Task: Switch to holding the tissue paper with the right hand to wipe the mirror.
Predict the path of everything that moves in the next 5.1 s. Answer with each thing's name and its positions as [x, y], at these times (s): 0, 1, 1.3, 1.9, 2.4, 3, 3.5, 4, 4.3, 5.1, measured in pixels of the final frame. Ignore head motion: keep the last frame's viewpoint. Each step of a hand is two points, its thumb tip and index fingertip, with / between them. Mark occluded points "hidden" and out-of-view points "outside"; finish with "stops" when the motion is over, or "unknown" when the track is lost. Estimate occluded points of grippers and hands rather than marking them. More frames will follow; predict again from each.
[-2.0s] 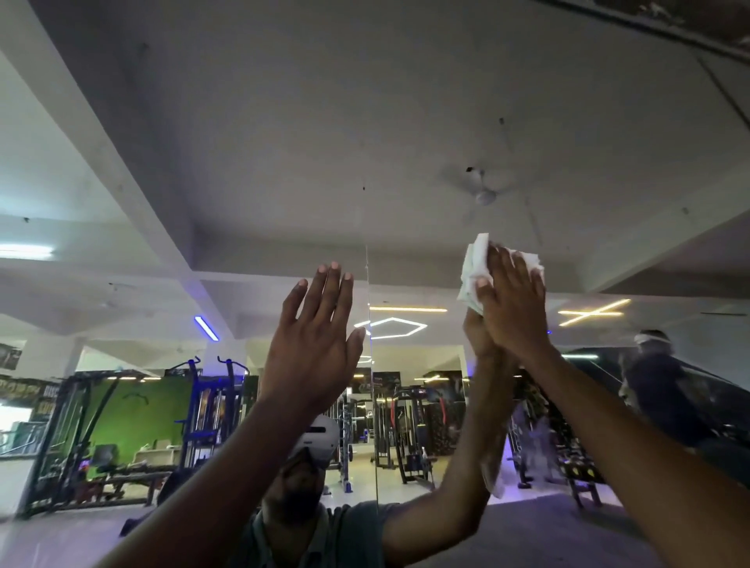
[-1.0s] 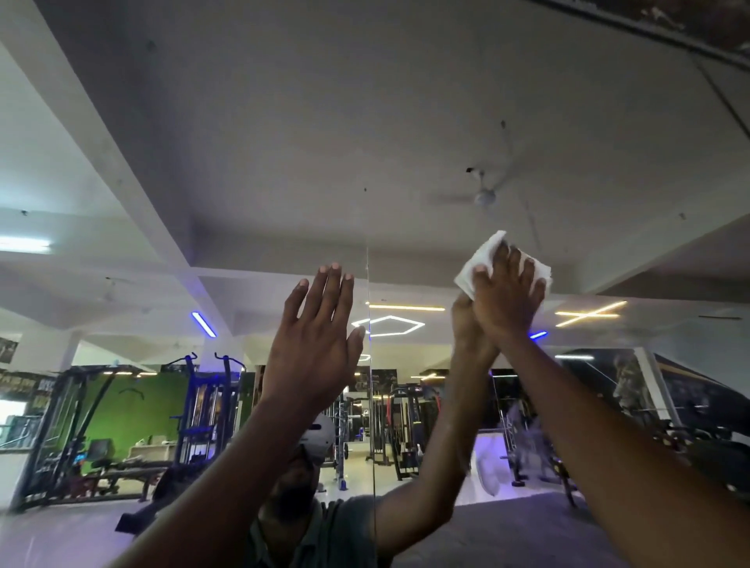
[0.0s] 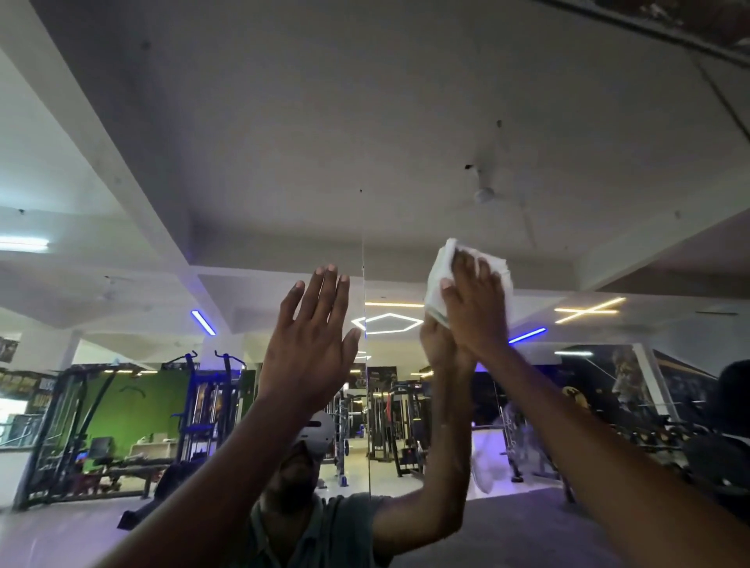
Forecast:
folded white tissue paper: [466, 285] [467, 288] [465, 293] [491, 286] [456, 261] [485, 321] [413, 404] [442, 459] [549, 392] [425, 429]
left hand: [354, 323]/[338, 277] [354, 322]/[339, 278] [354, 322]/[338, 278] [354, 325]/[339, 277] [353, 323]/[337, 278] [354, 324]/[338, 277] [327, 356]/[325, 303] [336, 406]/[313, 347] [330, 410]/[312, 349] [308, 407]/[305, 346]
right hand: [447, 282]/[460, 259] [451, 289]/[459, 268] [448, 288]/[458, 263] [467, 290]/[485, 257] [435, 272]/[445, 243] [464, 335]/[471, 291] [366, 421]/[358, 364] [398, 479]/[402, 410] [525, 373]/[547, 342] [386, 441]/[387, 381]

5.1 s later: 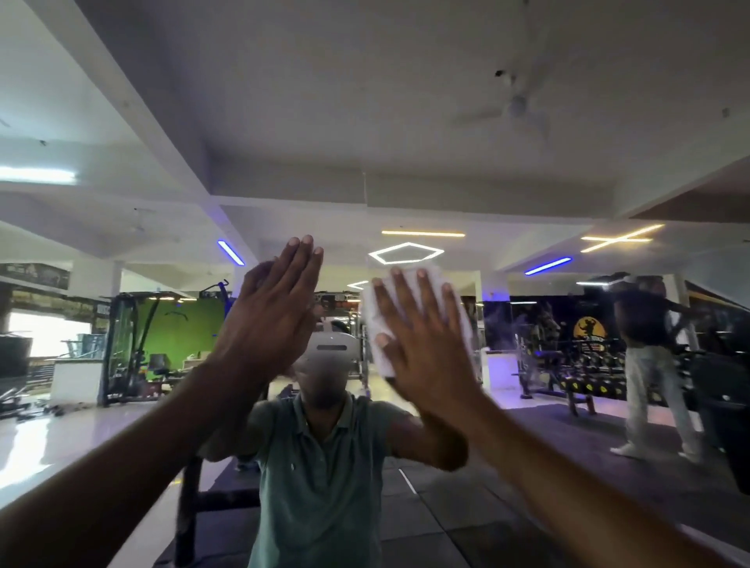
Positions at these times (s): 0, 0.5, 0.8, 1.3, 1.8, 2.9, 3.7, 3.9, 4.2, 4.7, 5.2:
folded white tissue paper: [416, 320] [387, 301] [383, 188] [461, 299] [555, 311] [451, 354] [511, 330] [440, 389] [475, 372] [459, 424] [461, 450]
left hand: [312, 301]/[307, 248] [293, 298]/[274, 242] [292, 297]/[274, 241] [283, 299]/[269, 242] [344, 326]/[336, 273] [359, 343]/[345, 289] stops
right hand: [380, 329]/[383, 279] [349, 318]/[352, 264] [345, 194]/[354, 159] [428, 311]/[436, 260] [537, 293]/[561, 267] [409, 369]/[428, 318] [484, 322]/[515, 286] [420, 419]/[413, 363] [437, 380]/[466, 334] [419, 438]/[440, 385] [422, 475]/[442, 417]

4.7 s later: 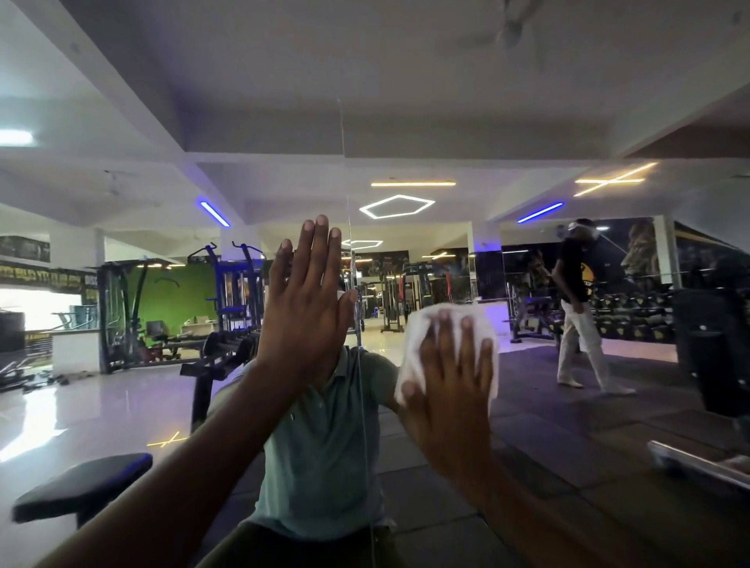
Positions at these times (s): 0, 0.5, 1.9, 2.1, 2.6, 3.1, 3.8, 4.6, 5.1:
folded white tissue paper: [449, 357] [451, 382] [449, 298] [463, 305] [421, 331] [470, 300] [455, 335] [484, 296] [495, 284]
right hand: [410, 372]/[430, 322] [414, 405]/[432, 353] [423, 329]/[440, 272] [411, 319]/[436, 276] [377, 351]/[382, 291] [442, 314]/[445, 259] [422, 336]/[447, 291] [459, 288]/[485, 251] [467, 279]/[487, 237]

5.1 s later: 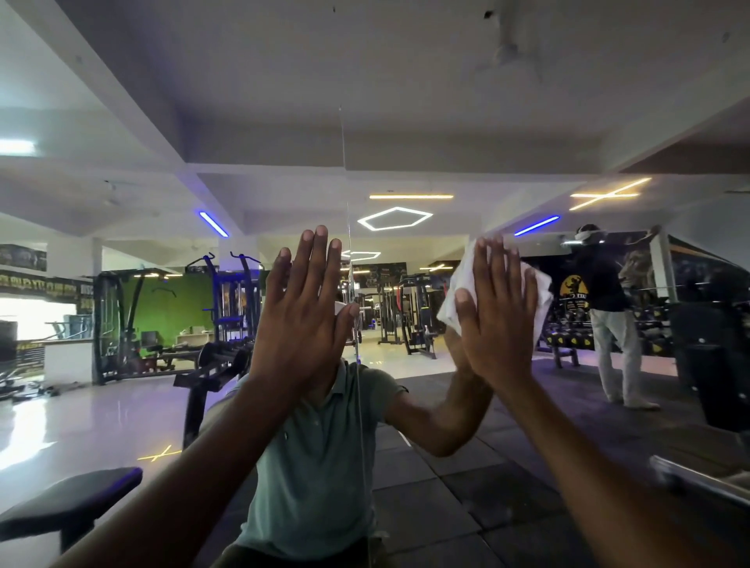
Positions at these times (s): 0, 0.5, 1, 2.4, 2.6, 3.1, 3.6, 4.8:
folded white tissue paper: [496, 293] [432, 268] [420, 255] [499, 247] [529, 270] [556, 305] [519, 291] [531, 425]
left hand: [351, 295]/[330, 238] [341, 297]/[330, 241] [315, 320]/[314, 263] [314, 322]/[311, 266] [315, 321]/[311, 266] [333, 329]/[315, 272] [341, 369]/[337, 315] [330, 448]/[307, 390]
right hand: [468, 288]/[488, 246] [391, 268]/[411, 221] [381, 248]/[404, 202] [462, 256]/[481, 203] [499, 245]/[541, 218] [537, 291]/[573, 265] [489, 292]/[505, 246] [509, 403]/[546, 378]

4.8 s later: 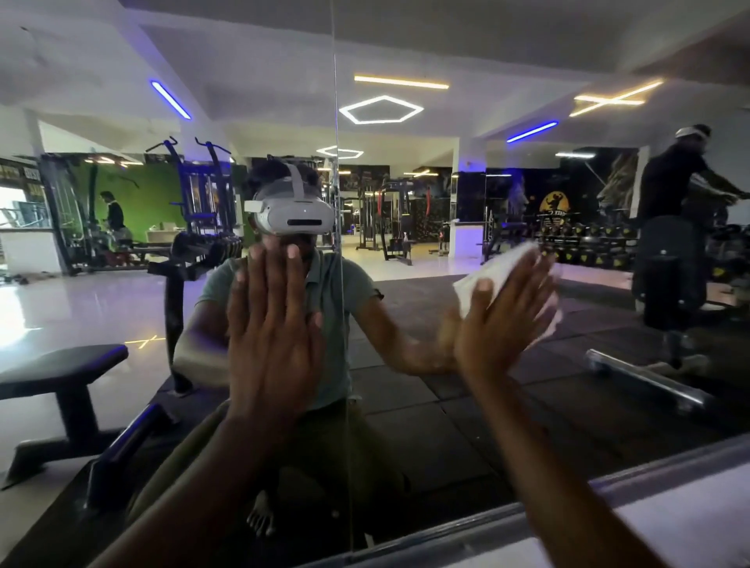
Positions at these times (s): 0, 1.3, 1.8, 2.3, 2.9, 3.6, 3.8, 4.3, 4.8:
folded white tissue paper: [507, 295] [393, 269] [413, 244] [415, 203] [390, 223] [400, 344] [453, 322] [415, 431] [418, 398]
left hand: [311, 306]/[286, 247] [307, 225]/[293, 163] [322, 217]/[301, 148] [321, 220]/[299, 151] [318, 220]/[298, 151] [299, 272]/[292, 207] [327, 347]/[315, 288] [324, 437]/[302, 380] [324, 439]/[305, 385]
right hand: [491, 273]/[530, 254] [338, 290]/[368, 219] [368, 251]/[409, 193] [373, 203]/[419, 149] [338, 240]/[368, 177] [364, 365]/[362, 308] [422, 331]/[444, 277] [377, 453]/[397, 398] [376, 419]/[398, 362]

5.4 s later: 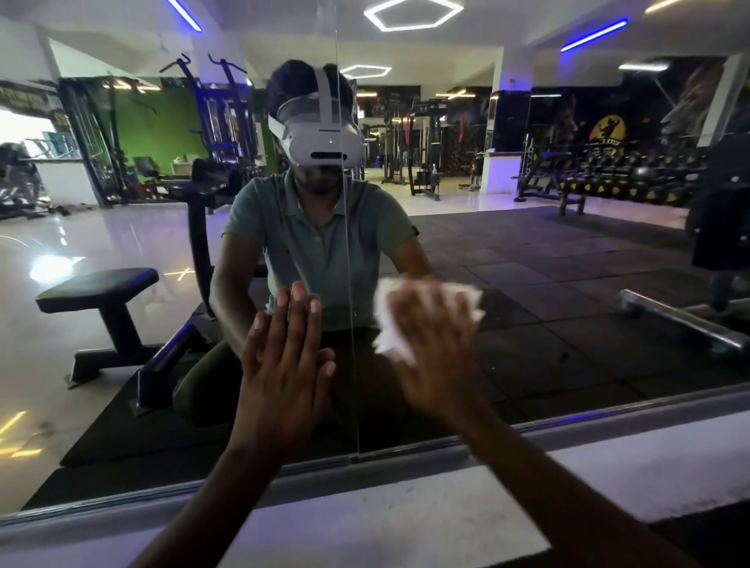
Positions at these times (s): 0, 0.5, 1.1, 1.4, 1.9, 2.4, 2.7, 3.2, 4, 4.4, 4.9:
folded white tissue paper: [427, 320] [443, 316] [459, 314] [475, 307] [390, 310] [484, 271] [460, 386] [467, 388] [553, 305] [501, 359] [384, 404]
left hand: [325, 354]/[306, 300] [317, 357]/[305, 303] [316, 365]/[302, 312] [319, 365]/[302, 313] [310, 362]/[300, 313] [321, 338]/[306, 289] [351, 318]/[330, 265] [350, 321]/[330, 267] [390, 352]/[374, 302] [359, 351]/[349, 294] [265, 351]/[246, 297]
right hand: [393, 339]/[403, 286] [413, 337]/[425, 286] [420, 325]/[447, 280] [443, 318]/[477, 274] [347, 330]/[358, 277] [453, 276]/[493, 235] [429, 398]/[455, 356] [436, 400]/[457, 354] [538, 282]/[587, 276] [477, 337]/[531, 328] [343, 425]/[355, 375]

